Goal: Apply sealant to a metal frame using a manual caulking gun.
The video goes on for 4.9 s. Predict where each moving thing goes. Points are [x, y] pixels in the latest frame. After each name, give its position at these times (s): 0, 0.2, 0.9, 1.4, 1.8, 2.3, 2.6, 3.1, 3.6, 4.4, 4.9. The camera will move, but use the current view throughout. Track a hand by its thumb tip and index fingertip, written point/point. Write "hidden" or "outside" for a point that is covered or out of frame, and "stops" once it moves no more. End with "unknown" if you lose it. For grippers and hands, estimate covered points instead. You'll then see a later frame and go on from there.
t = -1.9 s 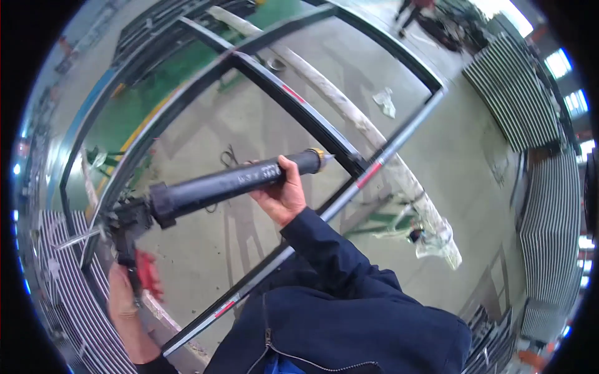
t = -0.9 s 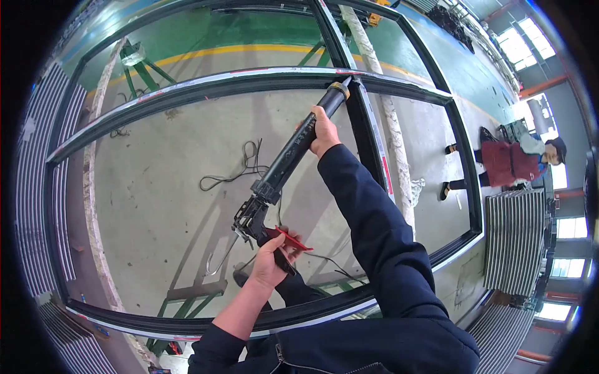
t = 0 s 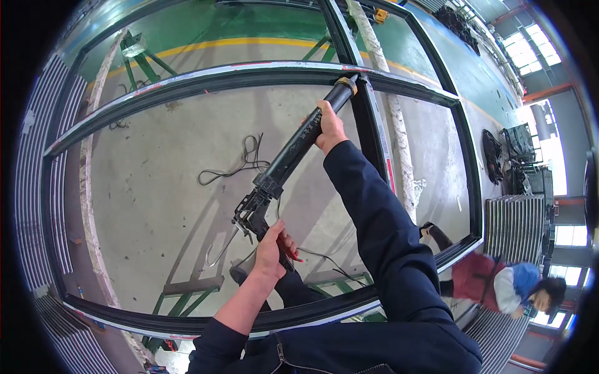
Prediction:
black caulking gun with red trigger: [288, 159] [288, 159] [289, 158] [288, 157] [288, 154] [281, 128] [282, 127] [286, 121] [294, 115] [303, 80] [308, 197]
left hand: [279, 220]/[282, 236] [279, 221]/[281, 237] [279, 220]/[280, 236] [279, 221]/[278, 236] [275, 219]/[275, 235] [246, 198]/[253, 219] [228, 194]/[250, 217] [195, 202]/[245, 212] [202, 201]/[254, 207] [272, 189]/[262, 165] [275, 293]/[274, 265]
right hand: [320, 102]/[319, 110] [319, 102]/[318, 110] [318, 105]/[317, 114] [316, 106]/[316, 115] [316, 105]/[313, 114] [317, 89]/[310, 98] [319, 89]/[312, 98] [324, 89]/[314, 95] [331, 85]/[317, 91] [343, 76]/[318, 71] [305, 151]/[281, 146]

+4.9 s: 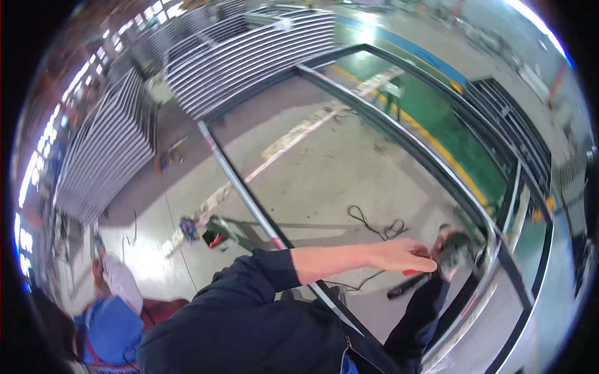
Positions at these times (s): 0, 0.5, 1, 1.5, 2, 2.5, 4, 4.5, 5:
black caulking gun with red trigger: [454, 251] [370, 251] [245, 196] [216, 212] [195, 228] [167, 219] [140, 189] [176, 149] [208, 139]
left hand: [429, 261]/[423, 261] [357, 197]/[366, 214] [216, 159]/[229, 169] [180, 201]/[188, 200] [156, 222]/[163, 219] [133, 214]/[144, 213] [124, 172]/[131, 177] [167, 124]/[172, 132] [198, 119]/[202, 126]
right hand: [460, 238]/[452, 229] [376, 269]/[348, 260] [300, 276]/[287, 250] [285, 274]/[280, 253] [259, 281]/[257, 263] [226, 266]/[224, 251] [152, 236]/[157, 224] [167, 206]/[180, 197] [178, 189]/[196, 187]

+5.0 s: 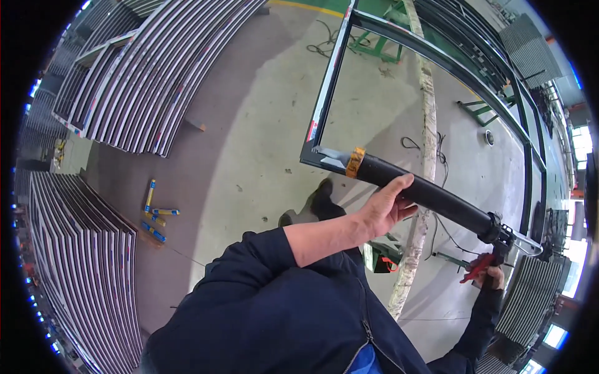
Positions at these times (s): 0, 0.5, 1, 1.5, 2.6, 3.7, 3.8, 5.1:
black caulking gun with red trigger: [435, 197] [421, 155] [412, 139] [409, 139] [408, 137] [409, 137] [411, 137] [430, 152]
left hand: [411, 178]/[413, 182] [392, 142]/[398, 148] [379, 133]/[385, 139] [375, 135]/[382, 140] [373, 134]/[381, 139] [369, 136]/[378, 139] [369, 135]/[379, 139] [420, 102]/[418, 117]
right hand: [490, 272]/[482, 255] [493, 182]/[479, 179] [478, 150]/[464, 151] [473, 147]/[465, 152] [471, 141]/[466, 150] [474, 142]/[471, 153] [475, 148]/[472, 154] [453, 281]/[441, 255]

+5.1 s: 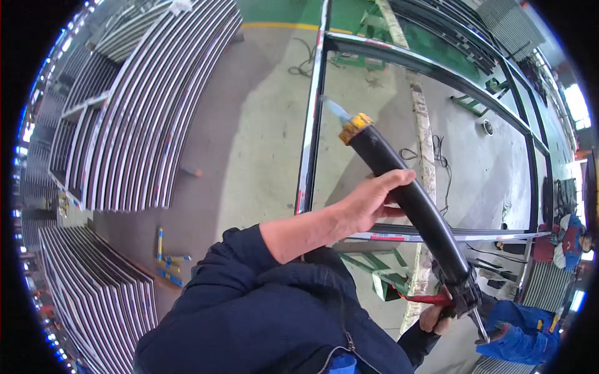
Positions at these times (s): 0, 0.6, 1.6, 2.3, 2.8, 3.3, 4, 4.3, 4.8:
black caulking gun with red trigger: [424, 217] [366, 162] [369, 110] [366, 103] stops
left hand: [410, 175]/[409, 184] [358, 103]/[358, 120] [363, 75]/[359, 86] [356, 69]/[352, 80] stops
right hand: [449, 327]/[437, 306] [361, 284]/[366, 259] [378, 192]/[375, 179] [381, 176]/[375, 165] [381, 171]/[375, 172] [381, 167]/[374, 173] [382, 169]/[374, 178] [379, 167]/[371, 168] [381, 161]/[372, 166]

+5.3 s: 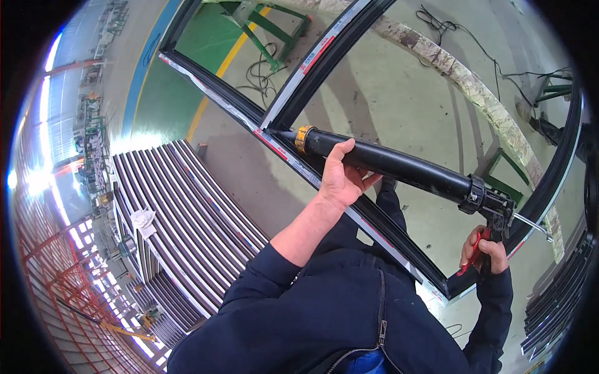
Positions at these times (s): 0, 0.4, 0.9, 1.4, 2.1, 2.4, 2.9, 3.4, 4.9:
black caulking gun with red trigger: [411, 170] [410, 169] [406, 168] [416, 162] [413, 162] [412, 149] [368, 118] [331, 102] [137, 149]
left hand: [352, 141]/[363, 148] [349, 139]/[363, 143] [343, 136]/[363, 139] [347, 117]/[371, 122] [340, 119]/[368, 121] [329, 113]/[360, 114] [298, 102]/[325, 103] [282, 107]/[312, 99] [159, 210]/[182, 178]
right hand: [483, 244]/[475, 242] [478, 242]/[471, 240] [473, 246]/[467, 244] [476, 257]/[471, 253] [474, 265]/[473, 256] [491, 272]/[495, 247] [498, 313]/[507, 279] unknown

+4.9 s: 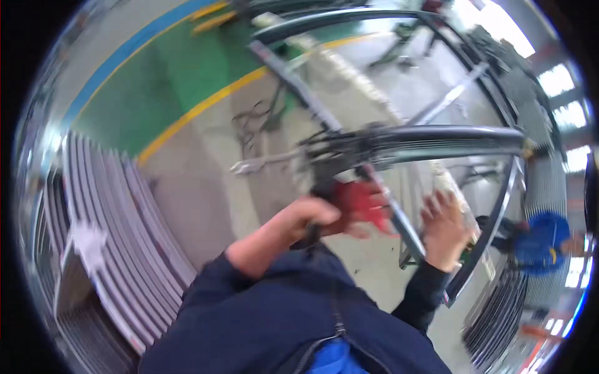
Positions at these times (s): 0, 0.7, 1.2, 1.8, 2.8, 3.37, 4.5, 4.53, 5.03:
black caulking gun with red trigger: [421, 142] [336, 65] [372, 81] [333, 59] [338, 81] stops
left hand: [329, 218]/[369, 188] [270, 92]/[299, 92] [277, 64]/[295, 76] [284, 20]/[295, 37] [307, 38]/[312, 54] [308, 44]/[303, 51] [308, 42]/[300, 47] stops
right hand: [474, 223]/[451, 191] [370, 83]/[358, 92] [427, 99]/[420, 92] [368, 95]/[361, 97] [361, 126]/[355, 125] stops

